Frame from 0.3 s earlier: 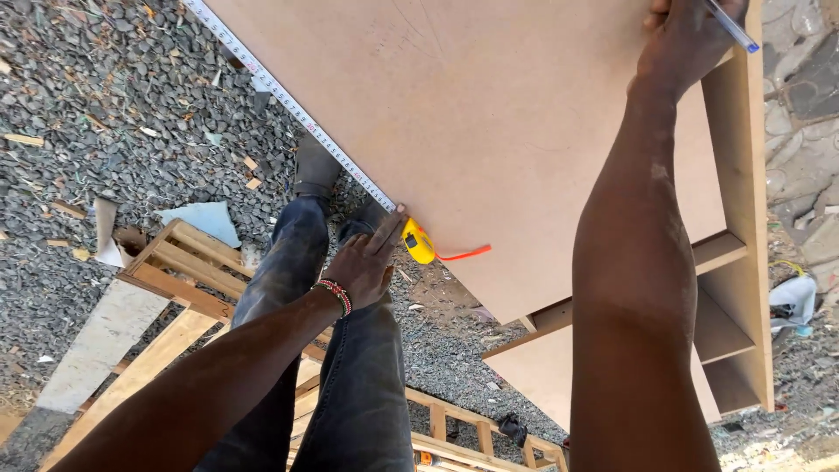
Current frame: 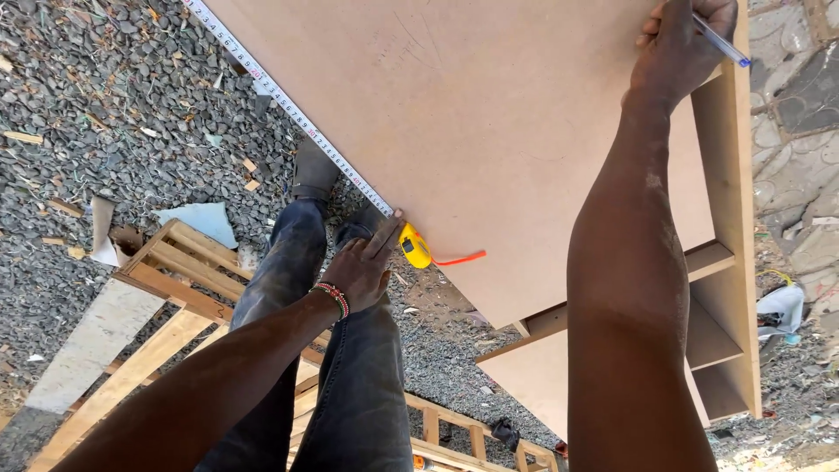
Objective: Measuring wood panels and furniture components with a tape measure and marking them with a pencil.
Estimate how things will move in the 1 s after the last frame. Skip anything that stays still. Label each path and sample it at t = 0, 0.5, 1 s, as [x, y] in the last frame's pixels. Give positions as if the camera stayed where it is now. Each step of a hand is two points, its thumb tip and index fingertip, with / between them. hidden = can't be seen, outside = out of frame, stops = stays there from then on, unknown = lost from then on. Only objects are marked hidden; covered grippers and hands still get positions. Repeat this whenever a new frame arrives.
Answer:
clear ballpoint pen with blue end: [720, 41] [617, 100] [418, 235]
right hand: outside/[688, 11] [613, 59]/[597, 56] [408, 249]/[416, 227]

